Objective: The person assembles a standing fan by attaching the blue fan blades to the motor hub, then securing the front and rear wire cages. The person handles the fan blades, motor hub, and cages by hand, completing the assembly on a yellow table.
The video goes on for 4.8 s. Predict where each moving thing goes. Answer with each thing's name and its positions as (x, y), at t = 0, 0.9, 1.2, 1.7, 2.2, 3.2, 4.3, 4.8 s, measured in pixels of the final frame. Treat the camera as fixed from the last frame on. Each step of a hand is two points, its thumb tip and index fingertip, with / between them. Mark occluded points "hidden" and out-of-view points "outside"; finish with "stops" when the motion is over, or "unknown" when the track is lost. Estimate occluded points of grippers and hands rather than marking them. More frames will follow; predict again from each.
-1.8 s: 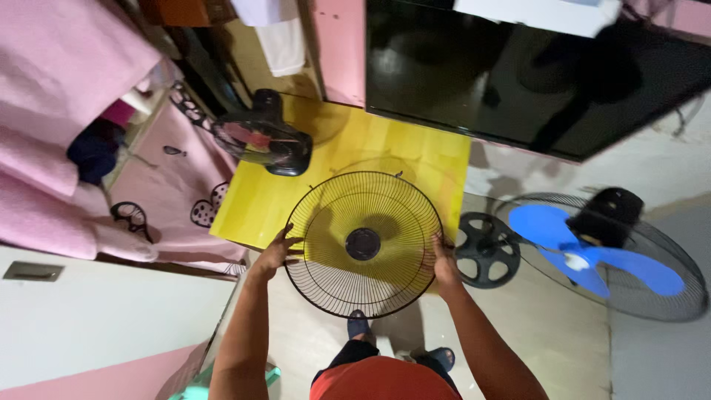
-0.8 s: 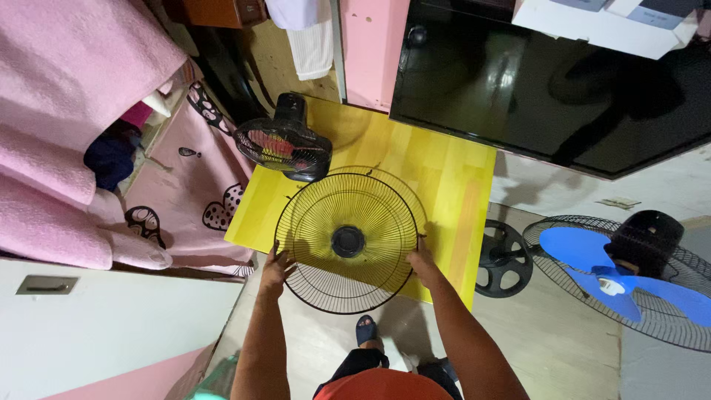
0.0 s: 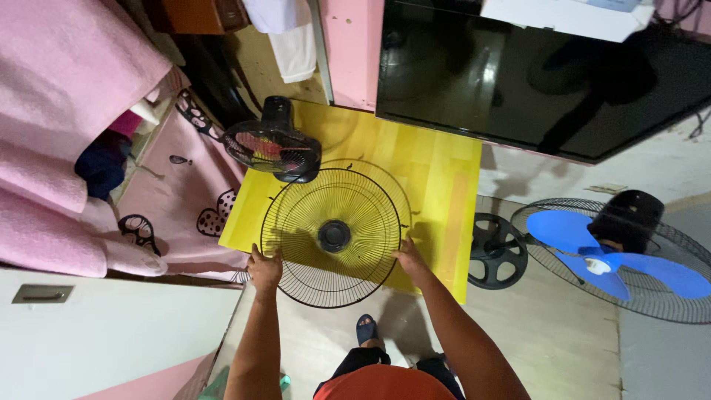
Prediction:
blue fan blades: (602, 261) (602, 261) (602, 261) (586, 265) (581, 258) stops
white blade cap: (597, 267) (597, 267) (597, 267) (597, 267) (584, 271) (576, 267) (584, 274) (579, 268)
left hand: (280, 248)/(253, 245) (463, 272)/(459, 263) (515, 294)/(513, 287) (563, 274)/(560, 277) (578, 265)/(584, 281) (577, 273)/(568, 271) (573, 272)/(583, 287) (571, 265)/(573, 269)
right hand: (390, 249)/(402, 229) (539, 305)/(549, 287) (586, 322)/(598, 304) (597, 285)/(615, 278) (589, 265)/(582, 265) (587, 266)/(583, 265) (596, 268)/(590, 269) (594, 265)/(589, 266)

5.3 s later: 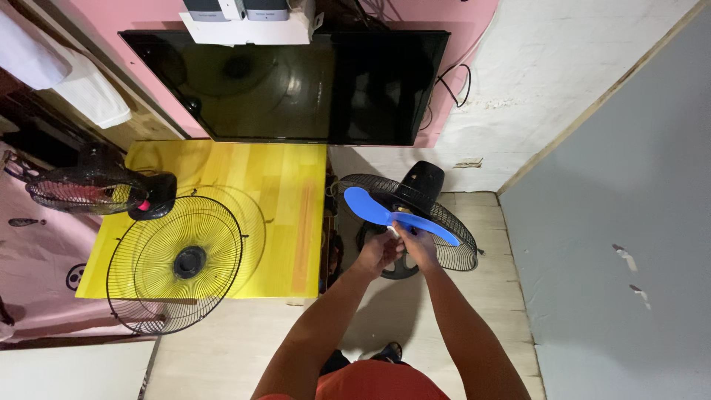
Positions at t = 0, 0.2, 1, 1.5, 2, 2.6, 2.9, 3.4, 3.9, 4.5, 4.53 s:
blue fan blades: (399, 219) (398, 219) (398, 219) (401, 218) (400, 218) (398, 219) (400, 224) (411, 226) stops
white blade cap: (392, 231) (390, 230) (391, 230) (393, 230) (392, 231) (381, 236) (334, 223) (282, 192) (275, 190) stops
left hand: (389, 230)/(399, 240) (392, 234)/(396, 235) (392, 234)/(387, 232) (389, 233)/(394, 234) (396, 232)/(397, 233) (382, 247)/(376, 241) (339, 228)/(331, 221) (286, 196)/(279, 190) (277, 192)/(269, 183) (300, 194)/(296, 184) (304, 196)/(301, 188)
right hand: (394, 223)/(395, 227) (394, 223)/(398, 224) (395, 224)/(397, 222) (397, 225)/(402, 222) (396, 224)/(400, 222) (395, 224)/(400, 221) (399, 229)/(408, 226) (406, 229)/(418, 229) (408, 232)/(419, 228) (402, 232)/(411, 226) (402, 233)/(410, 227)

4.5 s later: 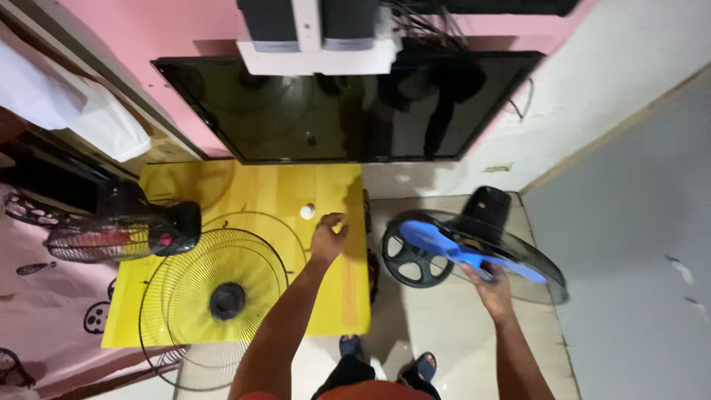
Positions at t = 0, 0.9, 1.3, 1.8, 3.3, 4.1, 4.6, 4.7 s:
blue fan blades: (468, 257) (471, 258) (467, 256) (468, 258) (450, 298) (371, 318) (351, 293) (345, 288)
left hand: (347, 225)/(342, 215) (454, 270)/(452, 246) (453, 270)/(449, 246) (451, 271)/(448, 245) (437, 306)/(433, 285) (373, 336)/(357, 308) (359, 311)/(341, 286) (356, 308)/(335, 281)
right hand: (465, 266)/(471, 257) (457, 269)/(473, 255) (453, 268)/(470, 255) (454, 269)/(472, 256) (443, 307)/(455, 294) (373, 321)/(376, 300) (363, 295)/(369, 275) (371, 288)/(376, 269)

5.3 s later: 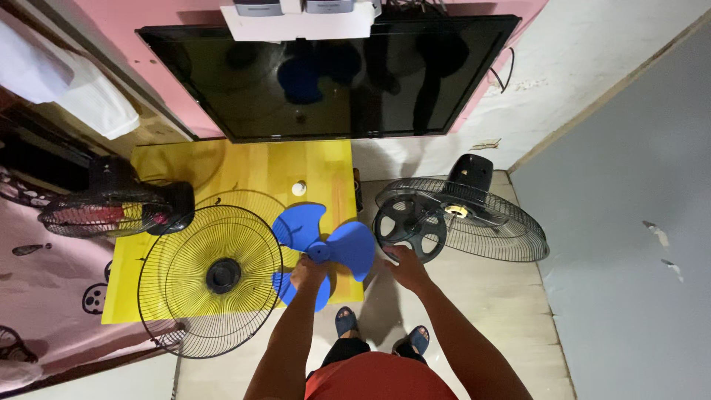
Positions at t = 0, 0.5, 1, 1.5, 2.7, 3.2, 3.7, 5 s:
left hand: (331, 262)/(309, 259) (330, 258)/(311, 251) (438, 232)/(426, 225) (455, 210)/(437, 211) (439, 211)/(451, 220) (456, 212)/(440, 205) (437, 208)/(449, 217) (442, 207)/(441, 210)
right hand: (385, 262)/(385, 247) (401, 254)/(402, 243) (462, 261)/(464, 252) (503, 269)/(529, 254) (521, 253)/(522, 238) (521, 251)/(523, 238) (520, 252)/(522, 238) (526, 248)/(525, 235)

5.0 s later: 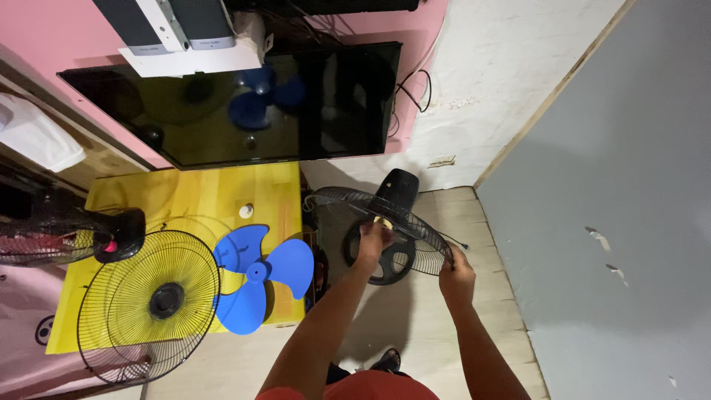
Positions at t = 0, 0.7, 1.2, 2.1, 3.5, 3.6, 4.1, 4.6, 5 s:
cream ring lock nut: (383, 222) (383, 222) (382, 222) (382, 223) (383, 225) (384, 227) (378, 242) (334, 244) (281, 220)
left hand: (381, 220)/(381, 224) (375, 219)/(372, 221) (377, 219)/(385, 227) (370, 220)/(375, 225) (371, 222)/(387, 232) (372, 223)/(389, 231) (373, 235)/(380, 247) (333, 246)/(332, 244) (286, 226)/(276, 218)

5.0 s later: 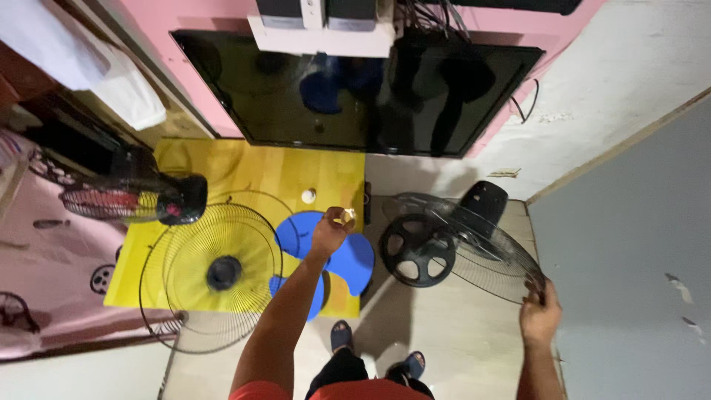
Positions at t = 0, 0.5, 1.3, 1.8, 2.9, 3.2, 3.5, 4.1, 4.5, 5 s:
cream ring lock nut: (347, 216) (326, 197) (326, 190) stops
rear wire fan cage with open center: (467, 241) (476, 254) (465, 246) (461, 244) (448, 268) (449, 274) (416, 266) (275, 272) (220, 270) (212, 267)
left hand: (352, 222)/(342, 213) (328, 202)/(324, 188) (371, 219)/(364, 199) (383, 211)/(376, 209) (364, 238)/(360, 233) (357, 244)/(354, 239) (317, 250)/(315, 243) (181, 290)/(180, 281) (134, 303)/(133, 295) (137, 297)/(131, 288)
right hand: (534, 293)/(534, 274) (539, 293)/(541, 279) (537, 292)/(537, 275) (536, 285)/(537, 272) (524, 315)/(525, 300) (532, 314)/(530, 303) (498, 285)/(494, 273) (351, 254)/(350, 248) (290, 244)/(288, 235) (276, 240)/(279, 232)

